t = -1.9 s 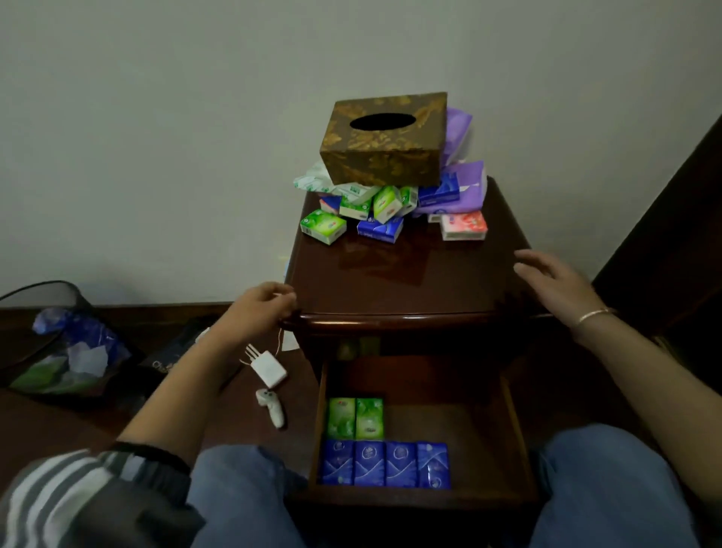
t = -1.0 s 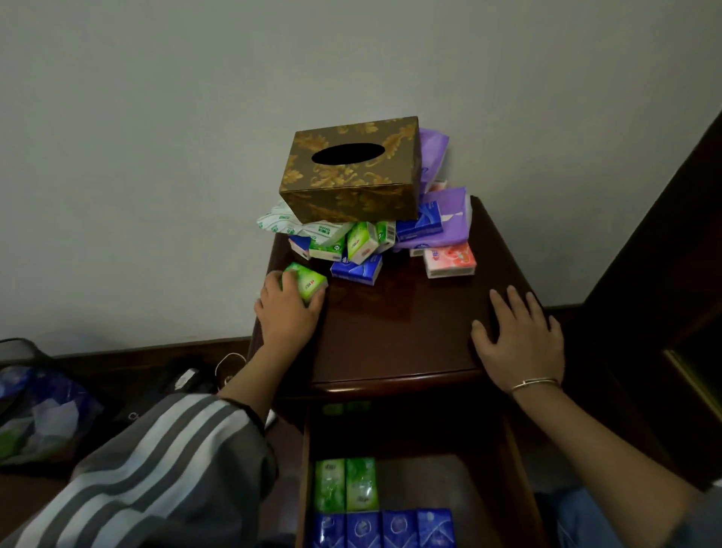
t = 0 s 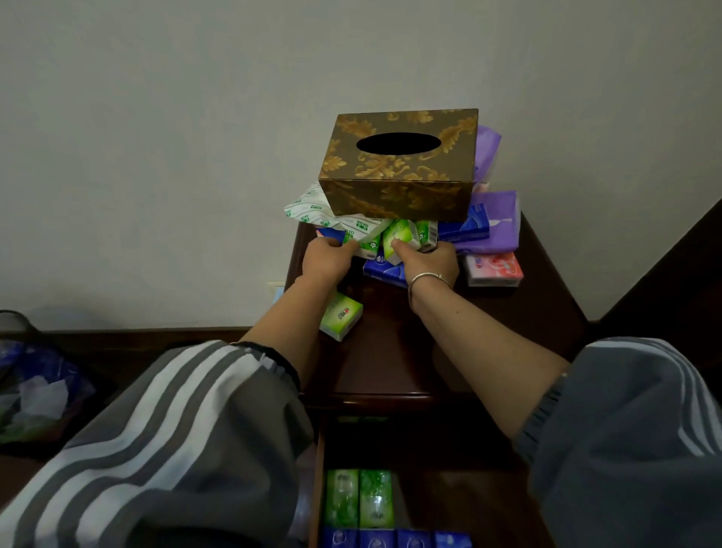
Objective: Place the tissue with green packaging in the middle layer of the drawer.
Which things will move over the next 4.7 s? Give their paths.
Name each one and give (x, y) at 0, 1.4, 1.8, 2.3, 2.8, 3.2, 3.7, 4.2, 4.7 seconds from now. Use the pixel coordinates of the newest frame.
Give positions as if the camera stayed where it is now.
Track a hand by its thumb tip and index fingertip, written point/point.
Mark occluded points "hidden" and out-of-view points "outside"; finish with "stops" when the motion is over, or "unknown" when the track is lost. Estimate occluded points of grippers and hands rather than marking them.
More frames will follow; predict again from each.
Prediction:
green pocket tissue pack: (341, 315) (341, 315) (341, 315) (341, 315) (328, 363) (329, 380) (297, 398) (301, 507) (311, 486)
green pocket tissue pack: (362, 244) (320, 299) (316, 302) (309, 327) (313, 331) (321, 348) (277, 361) (287, 478) (298, 464)
pair of green pocket tissue packs: (408, 238) (463, 299) (463, 305) (466, 305) (467, 308) (492, 320) (528, 362) (423, 488) (417, 483)
left hand: (356, 239)/(355, 254) (303, 283)/(305, 286) (295, 291)/(300, 294) (303, 304)/(304, 306) (321, 319)/(298, 320) (329, 334)/(312, 346) (273, 345)/(292, 346) (285, 465)/(296, 461) (294, 452)/(297, 450)
right hand: (394, 235)/(422, 244) (489, 279)/(482, 286) (490, 289)/(479, 296) (487, 290)/(478, 299) (489, 291)/(479, 304) (518, 309)/(509, 322) (561, 352)/(532, 349) (427, 468)/(425, 472) (414, 467)/(430, 456)

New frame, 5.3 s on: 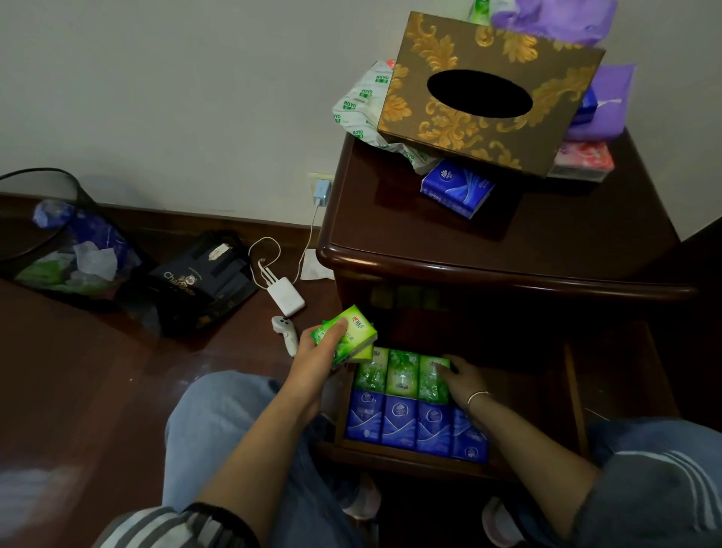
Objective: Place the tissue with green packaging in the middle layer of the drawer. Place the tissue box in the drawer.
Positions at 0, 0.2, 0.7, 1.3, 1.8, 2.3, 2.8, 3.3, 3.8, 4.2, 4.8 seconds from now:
green pocket tissue pack: (359, 351) (364, 356) (391, 398) hidden hidden hidden hidden hidden hidden hidden hidden
green pocket tissue pack: (345, 333) (350, 336) (383, 368) (407, 384) (484, 380) (471, 375) (468, 382) stops
left hand: (344, 321)/(341, 323) (349, 324)/(343, 325) (387, 354)/(378, 353) (411, 356)/(401, 365) (362, 358)/(341, 350) (371, 373)/(364, 370) (372, 372)/(363, 369) (371, 374)/(366, 370) (365, 340)/(365, 330) (399, 200)/(400, 157) (428, 145)/(449, 103)
right hand: (434, 364)/(440, 355) (433, 364)/(439, 357) (407, 361)/(403, 355) (423, 390)/(432, 383) (494, 376)/(495, 363) (476, 365)/(474, 348) (466, 363)/(477, 346) (491, 372)/(459, 400) (548, 336)/(504, 354) (567, 240)/(589, 215) (569, 249)/(589, 222)

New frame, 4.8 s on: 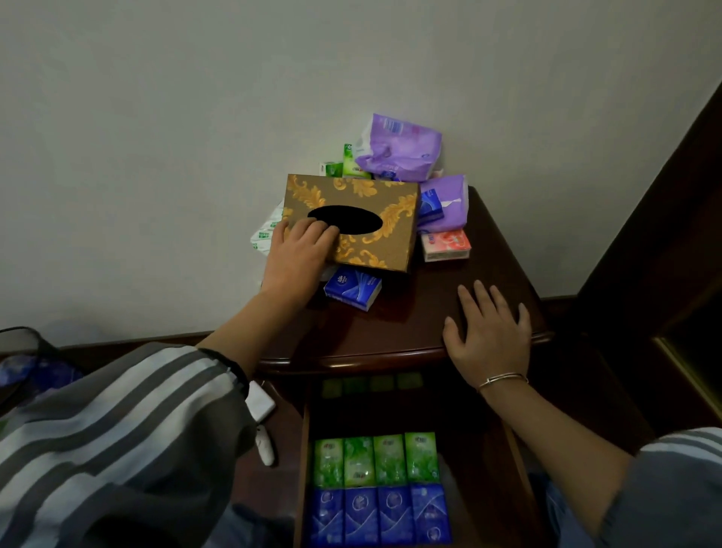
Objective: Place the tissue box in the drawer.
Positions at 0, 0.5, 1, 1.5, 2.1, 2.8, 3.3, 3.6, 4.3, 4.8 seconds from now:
brown and gold tissue box: (350, 221) (304, 200) (198, 295) (245, 308) (266, 301) stops
blue pocket tissue pack: (429, 206) (429, 206) (429, 206) (429, 206) (429, 206) (429, 206) (410, 215) (407, 220) (428, 302) (438, 305)
blue pocket tissue pack: hidden (385, 199) (385, 199) (385, 199) (385, 199) (385, 199) (379, 197) (378, 211) (390, 279) (381, 277)
left hand: (321, 261)/(329, 228) (279, 256)/(279, 207) (224, 320)/(199, 299) (289, 308)/(262, 317) (313, 289)/(274, 266) (388, 292)/(372, 278) (381, 296)/(362, 273) (379, 296)/(362, 273) (371, 283)/(350, 258) (396, 299)/(376, 283)
right hand: (450, 319)/(465, 292) (451, 320)/(465, 291) (450, 318)/(464, 289) (450, 318)/(464, 290) (449, 318)/(463, 289) (462, 277)/(463, 266) (387, 237)/(384, 185) (392, 231)/(385, 196) (410, 332)/(398, 255) (385, 227)/(375, 208)

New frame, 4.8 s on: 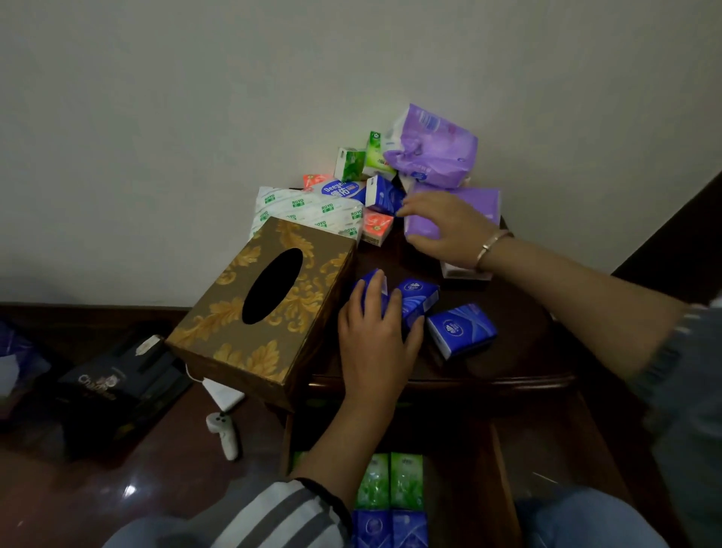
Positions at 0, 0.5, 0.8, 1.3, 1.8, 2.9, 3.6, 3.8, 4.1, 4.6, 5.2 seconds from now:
blue pocket tissue pack: (373, 289) (373, 292) (371, 290) (371, 290) (372, 290) (347, 517) (332, 534) (335, 536) (339, 539) (379, 525) hidden
blue pocket tissue pack: (461, 330) (461, 330) (461, 330) (461, 330) (455, 345) hidden hidden hidden hidden hidden hidden
blue pocket tissue pack: (414, 301) (411, 297) (413, 298) (416, 303) (418, 304) outside (342, 503) (344, 503) (352, 508) (430, 529) (484, 530)
blue pocket tissue pack: (384, 194) (381, 190) (379, 187) (467, 319) (461, 324) (468, 545) (442, 538) (443, 542) (442, 547) outside outside
left hand: (413, 318)/(392, 296) (413, 316)/(393, 295) (410, 319)/(390, 298) (407, 323)/(387, 301) (406, 324)/(390, 298) (366, 517)/(368, 484) (327, 492)/(337, 497) (329, 491)/(341, 497) (336, 494)/(350, 504) (369, 494)/(387, 486) (350, 487)/(336, 456)
right hand: (411, 236)/(402, 212) (381, 196)/(368, 193) (392, 187)/(392, 172) (477, 299)/(473, 303) (455, 356)/(448, 299) outside/(463, 530) (424, 518)/(446, 515) (428, 524)/(450, 521) (423, 522)/(455, 506) (414, 488)/(416, 465) (462, 501)/(470, 479)

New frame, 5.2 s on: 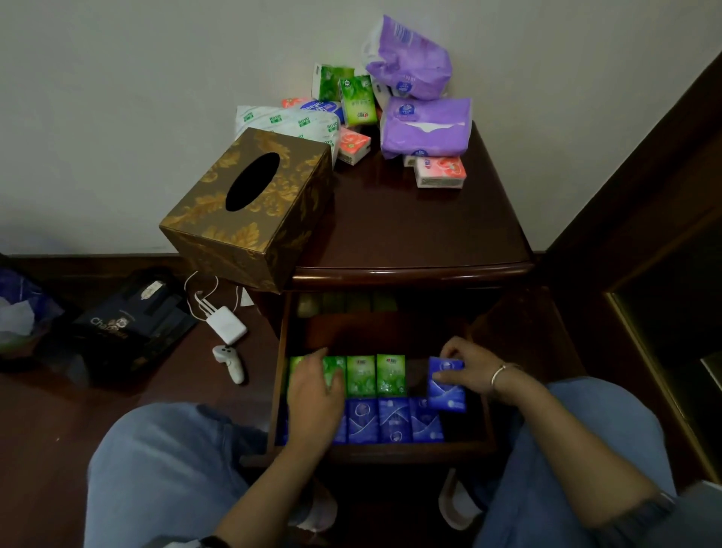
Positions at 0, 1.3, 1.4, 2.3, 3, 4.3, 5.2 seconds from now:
blue pocket tissue pack: (447, 384) (458, 423) (457, 425) (456, 417) stops
pair of green pocket tissue packs: (345, 93) (345, 93) (345, 93) (345, 93) (351, 93) (290, 92) (283, 87)
crumpled purple tissue package: (408, 59) (408, 59) (408, 59) (408, 59) (408, 59) (408, 59) (412, 158)
left hand: (337, 368)/(325, 348) (302, 392)/(274, 368) (303, 391)/(274, 368) (374, 223)/(387, 209) (368, 104)/(339, 61) (303, 93)/(265, 70) (297, 86)/(259, 67)
right hand: (435, 377)/(442, 362) (418, 398)/(425, 378) (409, 389)/(423, 395) (466, 210)/(477, 185) (449, 204)/(469, 183) (447, 123)/(457, 114) (432, 150)/(419, 148)

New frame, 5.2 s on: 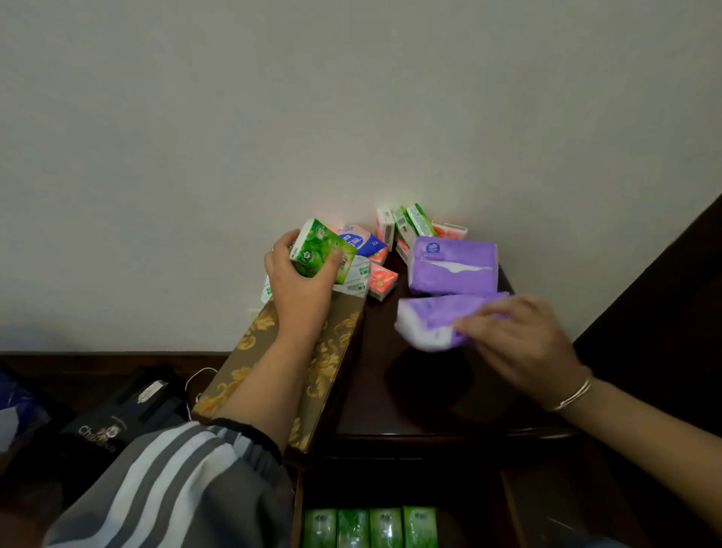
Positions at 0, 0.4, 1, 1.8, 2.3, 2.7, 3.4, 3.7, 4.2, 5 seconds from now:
pair of green pocket tissue packs: (324, 251) (327, 251) (332, 252) (326, 243) outside outside outside stops
crumpled purple tissue package: (449, 320) (438, 361) (443, 355) stops
bunch of green pocket tissue packs: (414, 221) (414, 221) (406, 218) (529, 287) outside outside (457, 516) (454, 528) (458, 536) (452, 538)
left hand: (337, 251)/(301, 230) (340, 253)/(304, 230) (343, 253)/(309, 229) (345, 259)/(305, 227) outside/(412, 533) outside outside/(345, 542) outside/(341, 534) outside/(340, 540) outside/(346, 540)
right hand: (476, 327)/(460, 319) (437, 340)/(428, 318) (394, 239)/(426, 214) (532, 292)/(525, 289) outside/(509, 539) (468, 547)/(466, 511) (454, 488)/(460, 466) (458, 504)/(472, 497) (468, 522)/(481, 499) (447, 513)/(451, 503)

